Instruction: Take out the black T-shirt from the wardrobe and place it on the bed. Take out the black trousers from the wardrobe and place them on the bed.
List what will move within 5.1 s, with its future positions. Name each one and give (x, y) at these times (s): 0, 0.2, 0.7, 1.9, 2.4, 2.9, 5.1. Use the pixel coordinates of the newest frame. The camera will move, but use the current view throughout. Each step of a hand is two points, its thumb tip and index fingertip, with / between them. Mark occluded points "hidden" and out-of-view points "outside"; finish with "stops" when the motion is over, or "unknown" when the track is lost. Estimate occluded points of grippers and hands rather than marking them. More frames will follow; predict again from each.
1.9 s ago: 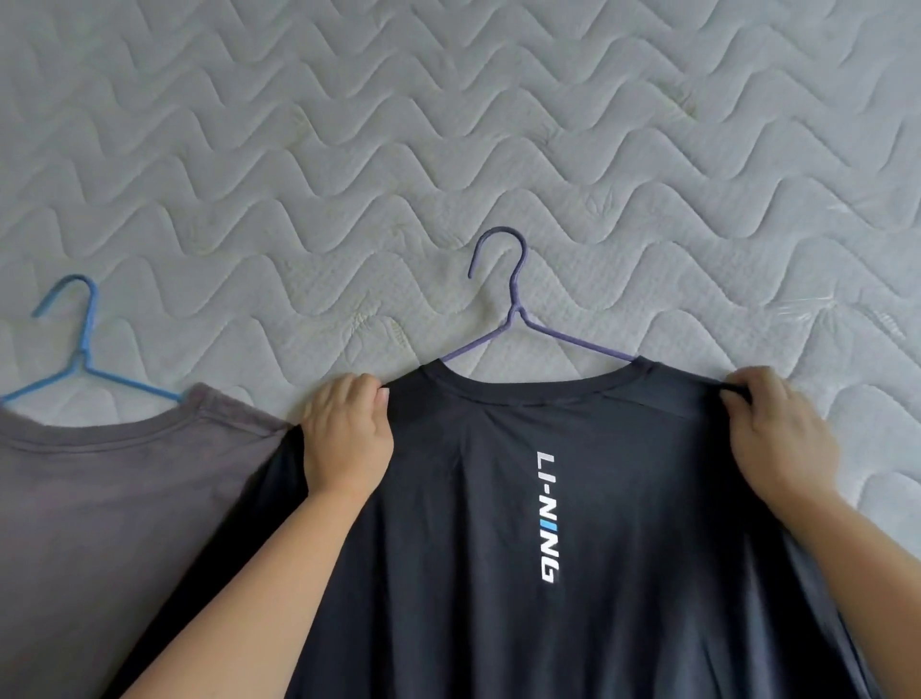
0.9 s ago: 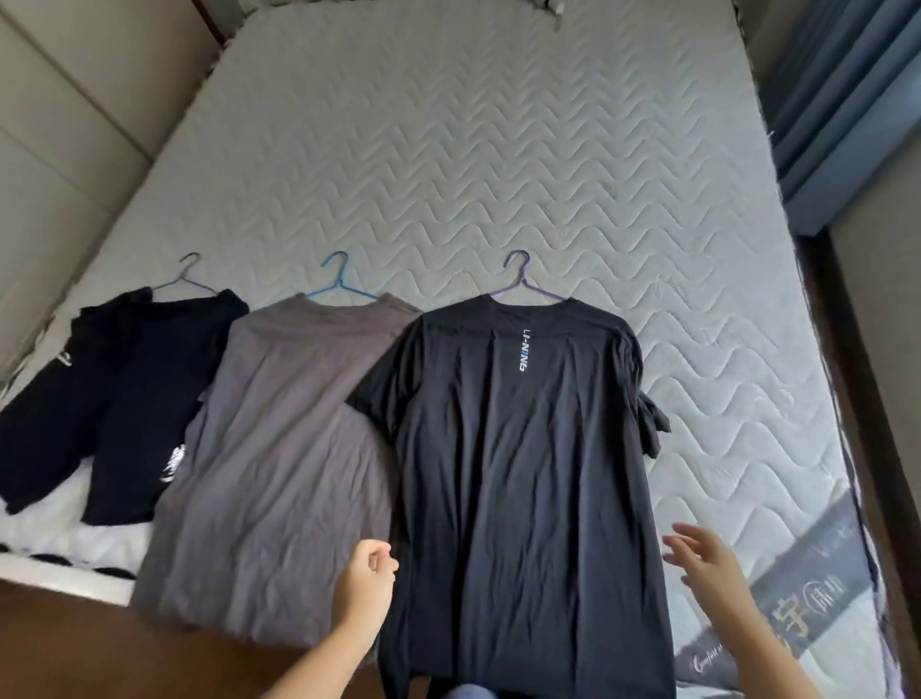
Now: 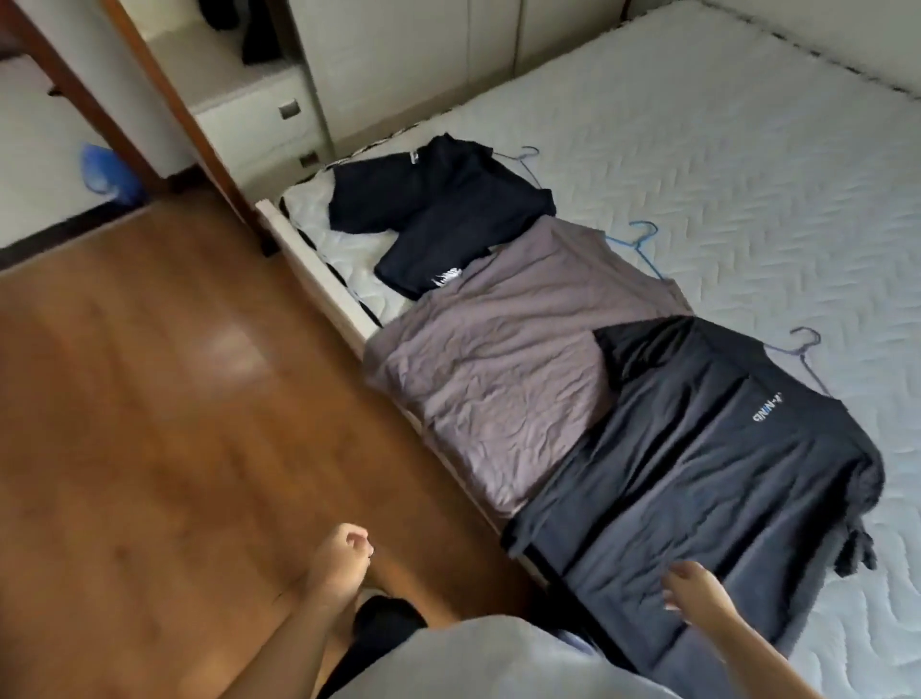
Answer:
left hand: (355, 543)/(368, 539) (211, 551)/(226, 555) (129, 523)/(141, 514) (71, 42)/(83, 49) outside outside unknown
right hand: (670, 589)/(669, 595) (499, 507)/(500, 514) (357, 380)/(347, 384) (193, 44)/(192, 49) outside outside unknown

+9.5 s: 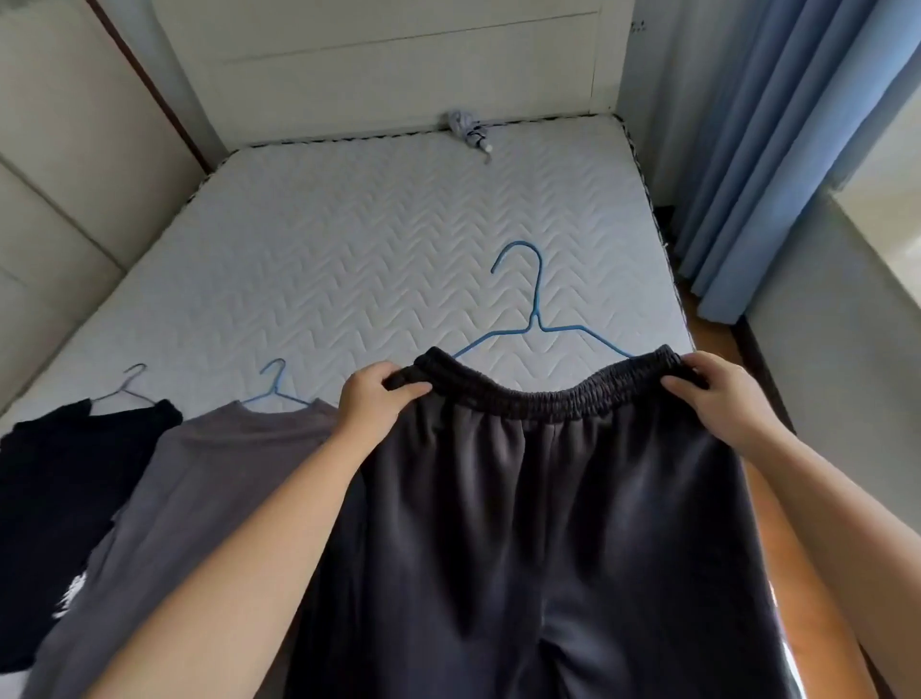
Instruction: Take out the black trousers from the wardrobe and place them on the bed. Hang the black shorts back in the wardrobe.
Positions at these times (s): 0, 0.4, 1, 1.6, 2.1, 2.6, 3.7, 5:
black trousers on blue hanger: (547, 576) (542, 492) (531, 462) (535, 473) (543, 526) (543, 526) (543, 526) hidden
left hand: (430, 382)/(411, 394) (465, 346)/(454, 353) (464, 374)/(453, 383) (466, 375)/(458, 360) (421, 538)/(431, 527) outside outside outside
right hand: (660, 377)/(666, 366) (622, 349)/(630, 342) (593, 377)/(593, 370) (589, 401)/(609, 385) (617, 562)/(617, 546) outside outside outside

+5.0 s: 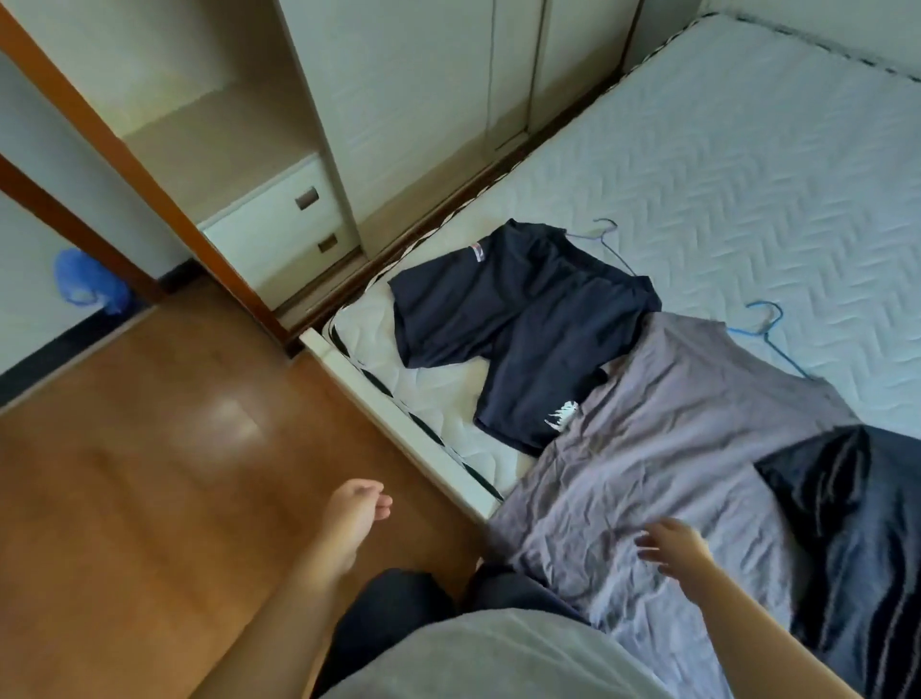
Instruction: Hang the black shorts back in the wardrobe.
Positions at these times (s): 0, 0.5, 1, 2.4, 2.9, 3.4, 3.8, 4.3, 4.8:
black shorts on purple hanger: (525, 324) (525, 324) (525, 324) (546, 324) (520, 237) (452, 101) outside outside outside
left hand: (368, 486)/(385, 485) (362, 311)/(372, 313) (446, 232)/(453, 237) (533, 236)/(526, 234) (491, 134)/(481, 146) outside/(361, 9) outside outside outside
right hand: (649, 528)/(641, 533) (537, 387)/(529, 383) (570, 319)/(566, 316) (628, 276)/(634, 284) (615, 182)/(615, 184) (570, 35)/(581, 33) outside outside outside

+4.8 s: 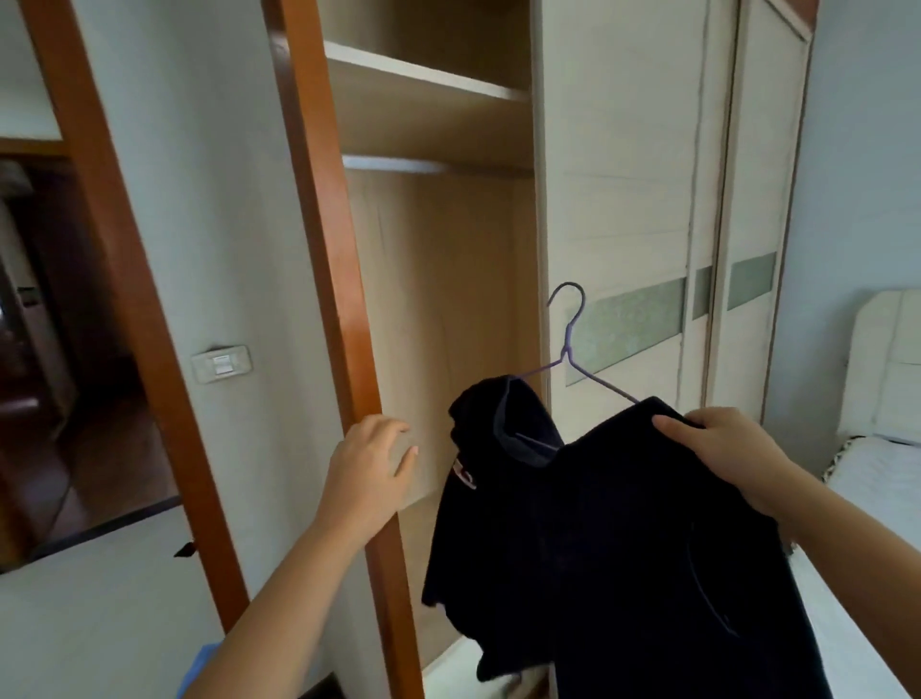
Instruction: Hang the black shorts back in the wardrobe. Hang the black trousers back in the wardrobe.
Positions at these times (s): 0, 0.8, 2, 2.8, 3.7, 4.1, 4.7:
black shorts on purple hanger: (604, 562) (446, 345) (386, 306) (376, 282) hidden hidden hidden
left hand: (413, 440)/(407, 419) (372, 255)/(348, 207) (366, 252)/(327, 200) (431, 340)/(426, 322) outside outside unknown
right hand: (649, 415)/(662, 452) (461, 288)/(460, 301) (376, 233)/(384, 236) (464, 399)/(464, 389) outside unknown

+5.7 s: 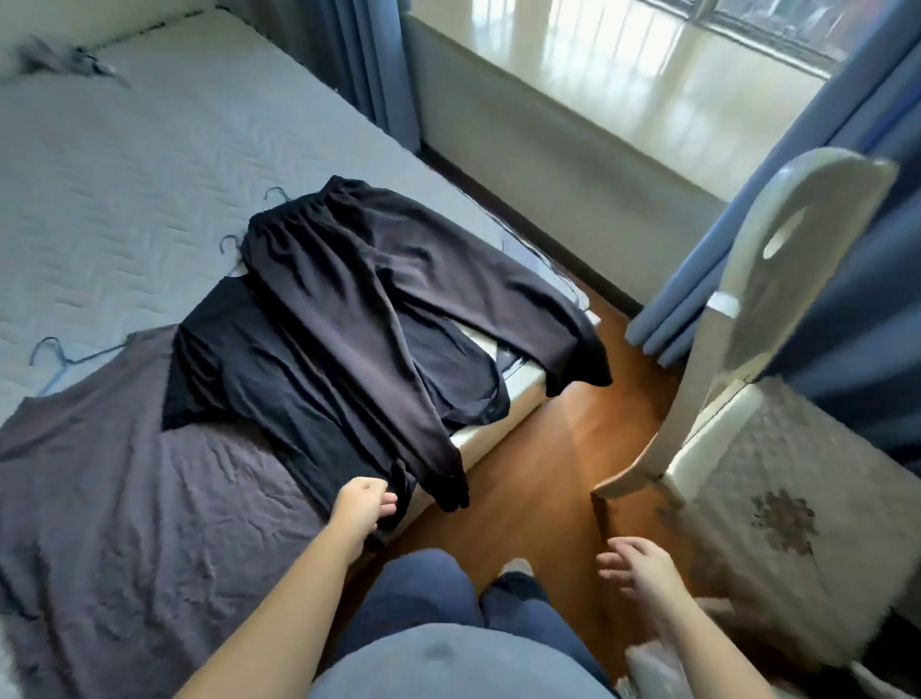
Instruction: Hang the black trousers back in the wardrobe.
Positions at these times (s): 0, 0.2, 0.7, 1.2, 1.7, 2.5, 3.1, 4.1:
black trousers on blue hanger: (389, 288) (389, 288) (389, 288) (389, 288) (389, 288) (378, 274) (408, 254) (439, 514)
left hand: (379, 485)/(393, 488) (377, 453)/(390, 454) (333, 312)/(333, 304) (307, 277)/(278, 282) (314, 291)/(289, 297) (314, 288)/(288, 290) (298, 210)/(273, 202) outside
right hand: (618, 545)/(608, 547) (585, 437)/(578, 441) (475, 264)/(472, 267) (387, 211)/(385, 210) (341, 194)/(350, 179) (366, 192)/(366, 193) (433, 161)/(428, 155) (392, 459)/(386, 446)

